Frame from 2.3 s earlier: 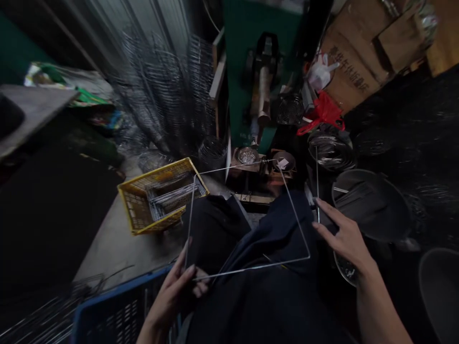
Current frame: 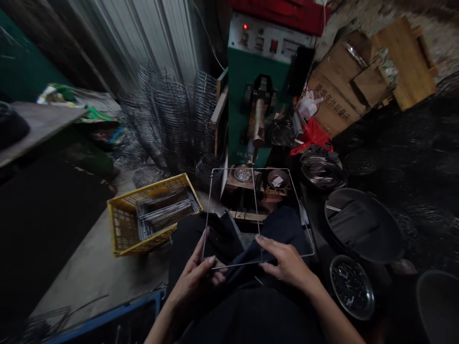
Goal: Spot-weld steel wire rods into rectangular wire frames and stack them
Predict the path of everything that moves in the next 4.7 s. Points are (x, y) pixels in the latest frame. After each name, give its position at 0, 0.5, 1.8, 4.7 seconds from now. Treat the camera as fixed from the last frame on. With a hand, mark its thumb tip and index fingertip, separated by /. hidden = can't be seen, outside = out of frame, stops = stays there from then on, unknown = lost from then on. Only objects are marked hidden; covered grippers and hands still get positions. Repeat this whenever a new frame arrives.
rectangular wire frame: (255, 216) (254, 210) (249, 156) hidden
flat metal strip: (257, 208) (257, 203) (251, 157) hidden
left hand: (216, 255)/(205, 233) (216, 251)/(205, 229) (221, 180)/(212, 167) unknown
right hand: (266, 266)/(256, 238) (267, 258)/(257, 232) (261, 182)/(262, 171) (342, 234)/(339, 232)

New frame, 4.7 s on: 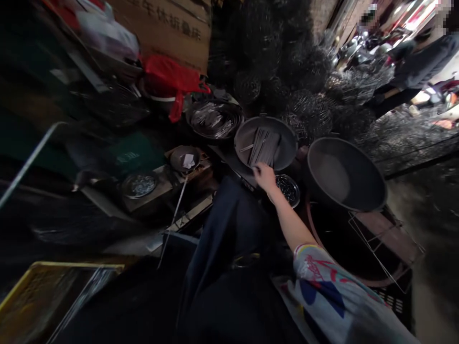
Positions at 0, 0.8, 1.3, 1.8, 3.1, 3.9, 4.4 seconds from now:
rectangular wire frame: hidden hidden (97, 224) (73, 225) (45, 213) (38, 213) (48, 207)
small metal pin: hidden hidden (240, 185) (89, 219) (69, 201) (59, 200) (72, 190)
right hand: (254, 172)/(252, 171) (279, 188)/(278, 186) (234, 191)/(238, 192) (83, 221)/(105, 220) (63, 203)/(90, 202) (56, 201)/(79, 201) (63, 191)/(92, 191)

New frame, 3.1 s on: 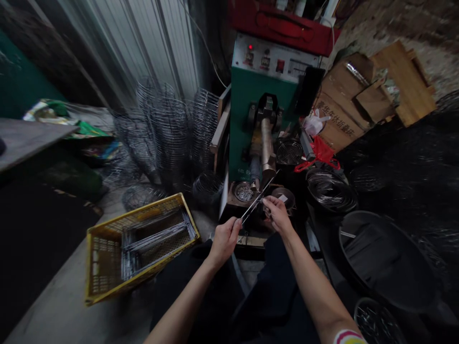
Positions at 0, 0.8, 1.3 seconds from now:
left hand: (241, 220)/(240, 232) (241, 218)/(239, 229) (245, 210)/(242, 221)

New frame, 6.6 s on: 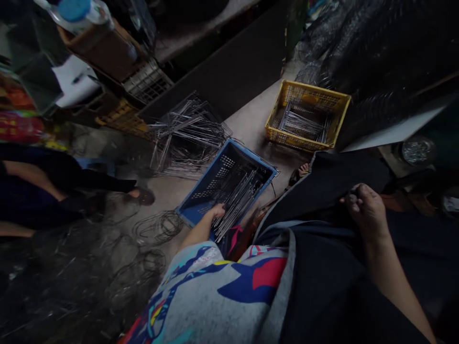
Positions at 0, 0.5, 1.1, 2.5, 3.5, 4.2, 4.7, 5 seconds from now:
bundle of wire frames: (233, 199) (233, 199) (231, 199) (232, 191) (230, 192) (229, 185) (218, 186) (211, 176)
right hand: (361, 187)/(355, 191) (363, 186)/(356, 190) (362, 186)/(356, 190) (361, 187)/(355, 189) (358, 183)/(353, 187) (355, 182)/(350, 185) (354, 184)/(348, 186) (330, 184)/(329, 187)

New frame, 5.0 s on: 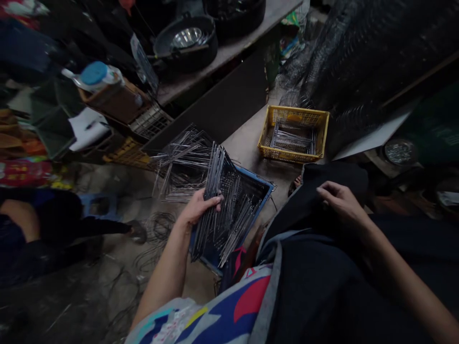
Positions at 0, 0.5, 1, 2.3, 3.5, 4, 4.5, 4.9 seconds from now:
bundle of wire frames: (209, 199) (277, 188) (332, 199) (333, 191) (328, 187) stops
rectangular wire frame: hidden hidden hidden hidden hidden hidden (385, 179) (419, 203)
left hand: (222, 199)/(221, 196) (314, 112)/(322, 126) (410, 156)/(396, 168) (339, 188)/(321, 189) unknown
right hand: (318, 192)/(319, 195) (289, 242)/(270, 219) (415, 190)/(394, 182) (380, 190)/(372, 182) outside outside outside outside

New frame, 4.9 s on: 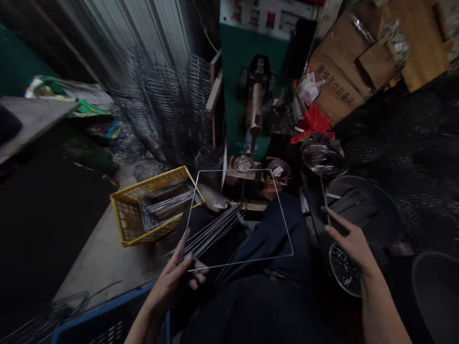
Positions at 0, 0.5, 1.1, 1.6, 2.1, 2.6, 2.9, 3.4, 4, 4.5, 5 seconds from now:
rectangular wire frame: (237, 217) (243, 218) (245, 217) (242, 215) (255, 212) (267, 219) (264, 221) (274, 235) (291, 224) (292, 228) (282, 227)
flat metal strip: (325, 199) (272, 205) (264, 206) (262, 206) (269, 203) (278, 207) (284, 219) (281, 225) (295, 224) (268, 209) (281, 212)
left hand: (198, 254)/(188, 234) (207, 254)/(195, 234) (205, 254)/(197, 235) (207, 256)/(197, 234) (226, 254)/(211, 233) (223, 180)/(224, 178) (228, 196)/(231, 192) (217, 238)/(221, 224) (249, 240)/(246, 223) (243, 246)/(240, 228) (246, 242)/(242, 226)
right hand: (326, 226)/(326, 210) (277, 252)/(271, 229) (270, 251)/(264, 230) (268, 251)/(262, 231) (267, 246)/(265, 225) (280, 247)/(276, 229) (287, 245)/(282, 228) (297, 271)/(287, 246) (302, 267)/(296, 242) (273, 252)/(269, 230) (276, 239)/(273, 221)

